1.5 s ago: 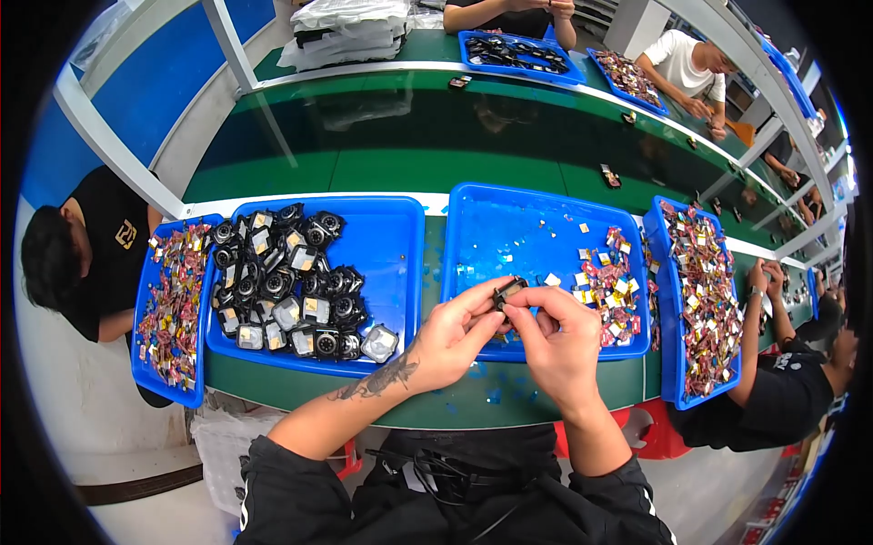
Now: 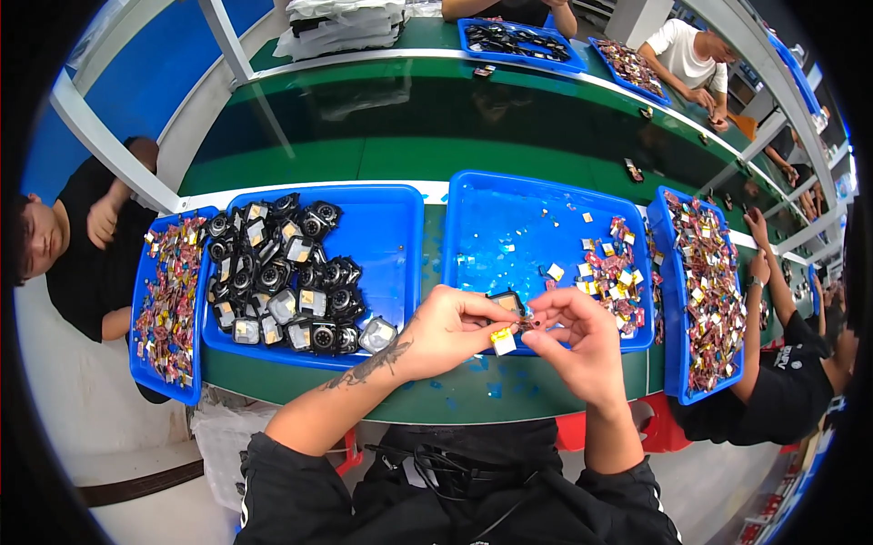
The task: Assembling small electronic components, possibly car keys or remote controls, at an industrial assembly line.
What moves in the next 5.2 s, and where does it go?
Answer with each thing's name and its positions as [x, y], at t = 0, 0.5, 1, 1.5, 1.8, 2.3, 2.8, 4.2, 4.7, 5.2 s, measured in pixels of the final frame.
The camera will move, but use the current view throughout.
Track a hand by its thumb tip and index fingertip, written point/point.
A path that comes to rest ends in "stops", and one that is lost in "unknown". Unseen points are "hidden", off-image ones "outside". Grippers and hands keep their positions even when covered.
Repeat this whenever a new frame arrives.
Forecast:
black watch case with wired circuit board: [506, 307] [504, 293] [512, 300] [529, 299] [459, 299] [508, 148] [578, 152] stops
black square watch case: [378, 335] [378, 335] [378, 335] [378, 335] [378, 335] [386, 338] [448, 239] [468, 279] [480, 302] [481, 263]
red circuit board with battery: hidden hidden hidden hidden hidden hidden hidden [503, 293] [502, 329] [497, 307]
left hand: [501, 331]/[517, 318] [493, 326]/[522, 299] [498, 330]/[524, 282] [508, 328]/[521, 274] [503, 314]/[491, 249] [383, 344]/[384, 323] [442, 225]/[447, 216] [498, 300]/[495, 288] [505, 310]/[512, 316] [477, 275]/[479, 230]
right hand: [525, 333]/[534, 312] [521, 317]/[546, 298] [522, 315]/[545, 306] [519, 314]/[543, 291] [512, 301]/[527, 265] [504, 158]/[520, 144] [561, 229]/[563, 224] [512, 293]/[520, 295] [516, 305]/[510, 288] [506, 309]/[510, 297]

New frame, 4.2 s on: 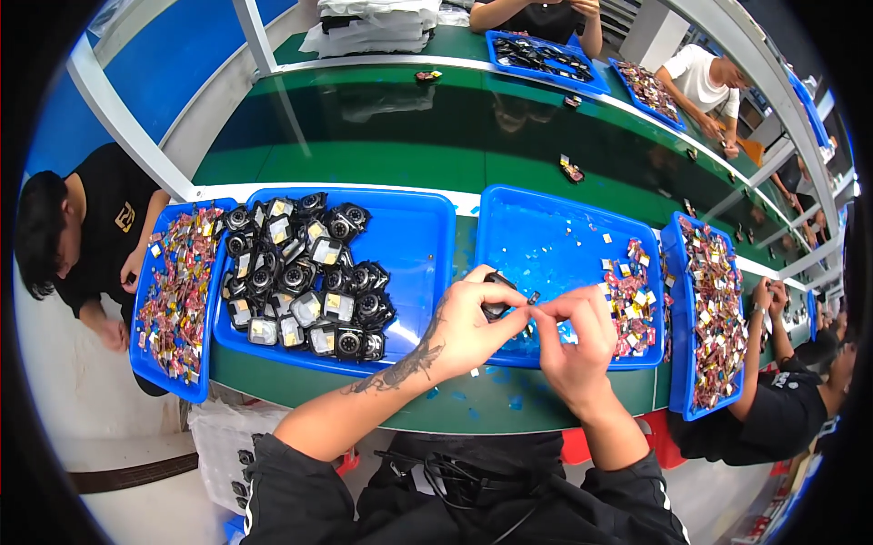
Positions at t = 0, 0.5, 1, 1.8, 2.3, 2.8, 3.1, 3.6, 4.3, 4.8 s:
black square watch case: [498, 293] [511, 316] [512, 278] [534, 288] [536, 292] [538, 295] [538, 303] [533, 294] [537, 296] [540, 303]
red circuit board with battery: [533, 308] [532, 343] [528, 321] [526, 329] [528, 328] [533, 334] [526, 335] [535, 326] stops
left hand: [527, 314]/[525, 303] [538, 325]/[541, 331] [511, 289]/[514, 246] [525, 311]/[530, 270] [523, 317]/[533, 277] [526, 322]/[536, 283] [526, 319]/[536, 284] [515, 299]/[522, 263] [523, 329]/[537, 270] [527, 331]/[540, 286]
right hand: [542, 309]/[551, 311] [545, 321]/[541, 304] [536, 324]/[540, 312] [538, 311]/[545, 303] [537, 313]/[541, 305] [539, 315]/[547, 311] [543, 311]/[569, 311] [548, 330]/[552, 315] [546, 324]/[552, 305] [533, 332]/[542, 316]

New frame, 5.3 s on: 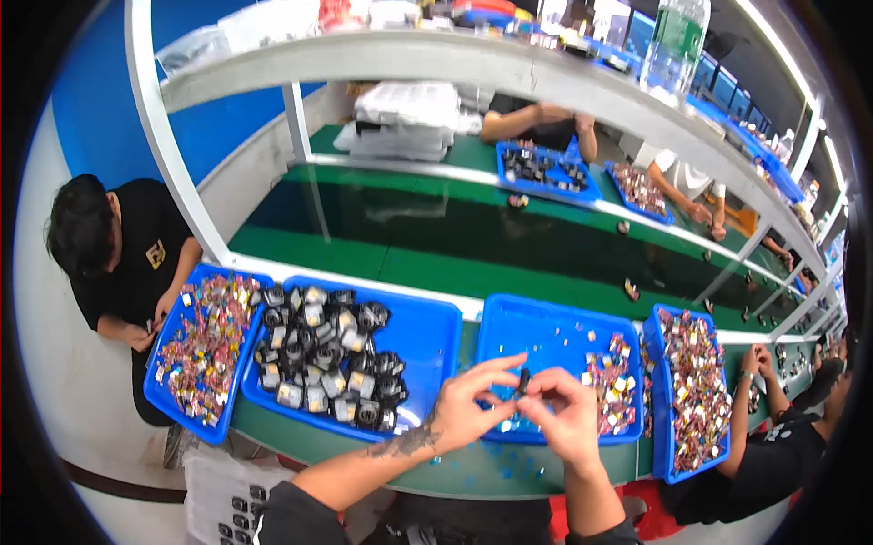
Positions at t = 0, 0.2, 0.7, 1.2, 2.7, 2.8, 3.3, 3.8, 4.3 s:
black square watch case: [522, 381] [528, 380] [527, 384] [516, 371] [534, 367] [544, 379] [540, 385] [500, 379] [484, 382]
red circuit board with battery: [527, 404] [529, 403] [528, 413] [570, 380] hidden hidden [548, 389] hidden hidden
left hand: [513, 405]/[520, 381] [521, 404]/[524, 378] [520, 409]/[521, 384] [517, 385]/[513, 345] [536, 387]/[537, 343] [540, 398]/[545, 357] [502, 373]/[509, 353] [494, 374]/[511, 377] [497, 374]/[514, 368]
right hand: [519, 404]/[528, 393] [525, 400]/[531, 389] [523, 405]/[532, 396] [541, 377]/[551, 365] [563, 363]/[554, 353] [560, 384]/[557, 374] [555, 382]/[549, 377] [544, 377]/[552, 366] [520, 407]/[519, 394]

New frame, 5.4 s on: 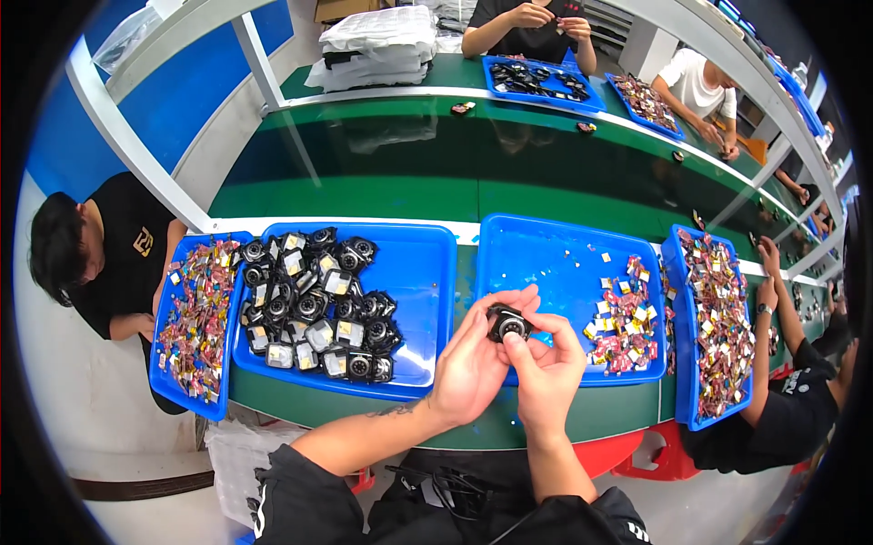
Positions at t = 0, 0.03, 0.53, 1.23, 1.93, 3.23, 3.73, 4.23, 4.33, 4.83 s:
black square watch case: [509, 324] [506, 325] [506, 328] [527, 339] [520, 337] [491, 320] [491, 315] [506, 314] [500, 317] [511, 325]
red circuit board with yellow battery: hidden hidden hidden hidden hidden hidden hidden [609, 305] [629, 297] [550, 352]
left hand: [478, 309]/[513, 291] [478, 311]/[514, 292] [487, 323]/[516, 299] [513, 338]/[527, 313] [501, 315]/[522, 325] [497, 313]/[501, 311] [494, 309]/[500, 302] [493, 300]/[515, 296] [496, 306]/[511, 300] [541, 362]/[537, 348]
right hand: [506, 340]/[520, 319] [504, 340]/[519, 319] [499, 339]/[519, 315] [515, 354]/[530, 333] [537, 348]/[539, 318] [645, 272]/[648, 264] [604, 335]/[606, 325] [614, 308]/[614, 302] [629, 296]/[628, 287] [552, 348]/[559, 338]

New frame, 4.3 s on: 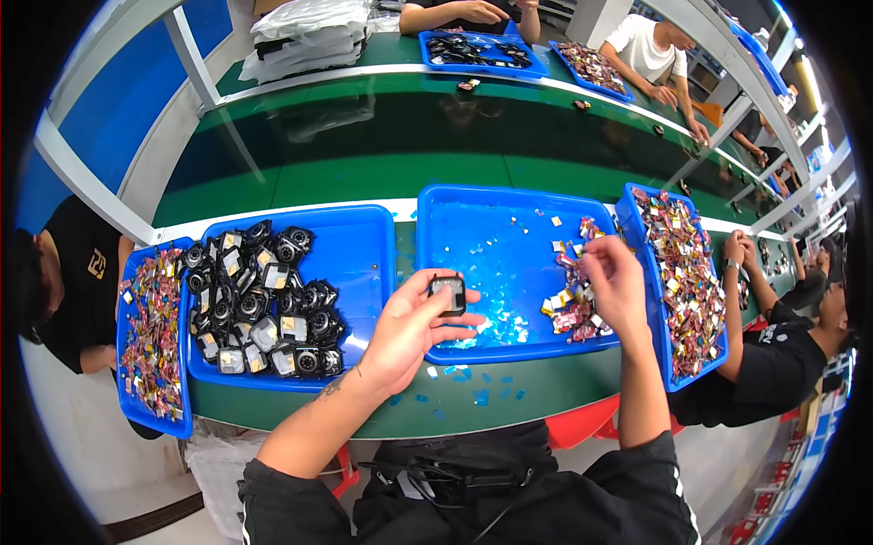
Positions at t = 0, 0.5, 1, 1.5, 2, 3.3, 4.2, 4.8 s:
black square watch case: [447, 294] [461, 301] [461, 302] [461, 303] [467, 312] [454, 291] [486, 288] [487, 295]
red circuit board with yellow battery: [587, 262] [505, 326] [494, 327] [494, 330] [493, 335] [457, 335] [480, 329] [477, 325]
left hand: [442, 283]/[458, 274] [497, 337]/[491, 323] [487, 338]/[483, 328] [481, 336]/[478, 331] [485, 328]/[493, 329] [449, 286]/[437, 278] [472, 312]/[482, 276] [471, 318]/[483, 280]
right hand: [587, 260]/[585, 251] [507, 321]/[514, 311] [498, 322]/[507, 313] [497, 322]/[504, 314] [500, 322]/[491, 303] [465, 340]/[467, 331] [488, 307]/[493, 296] [489, 315]/[502, 317]

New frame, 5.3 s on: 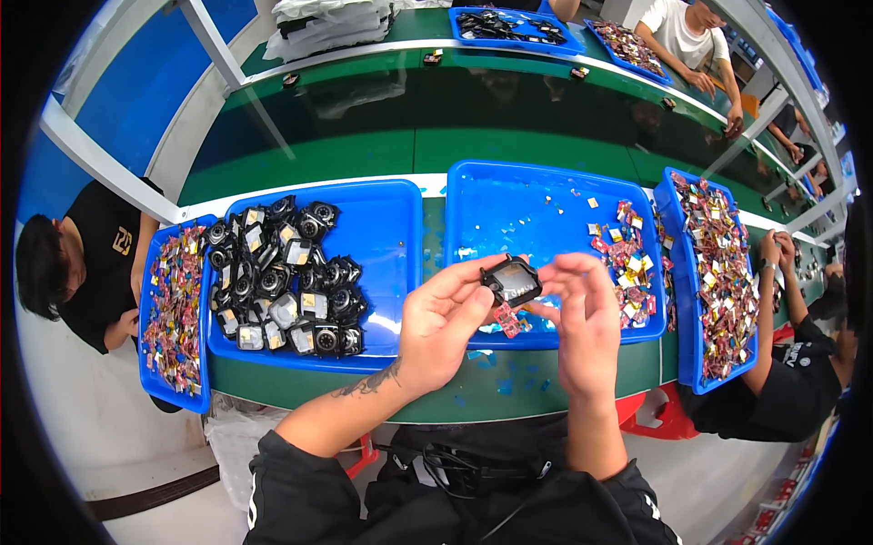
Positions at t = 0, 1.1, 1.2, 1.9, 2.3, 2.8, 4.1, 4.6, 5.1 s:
black square watch case: [510, 282] [512, 321] [514, 321] [515, 318] [518, 325] [523, 295] [526, 211] [546, 143] [556, 140]
red circuit board with yellow battery: [506, 319] [535, 341] [536, 345] [530, 333] [530, 340] [532, 315] [529, 224] [547, 147] [557, 144]
left hand: [489, 294]/[504, 259] [512, 341]/[523, 329] [514, 344]/[525, 330] [514, 343]/[519, 333] [515, 348]/[519, 339] [515, 328]/[527, 284] [519, 307]/[477, 239] [479, 353]/[498, 336] [365, 307]/[356, 246]
right hand: [534, 296]/[551, 267] [554, 331]/[553, 326] [553, 334]/[553, 330] [547, 342]/[552, 328] [544, 341]/[555, 328] [534, 320]/[562, 305] [535, 216]/[546, 180] [544, 150]/[560, 137] [611, 153]/[612, 152]

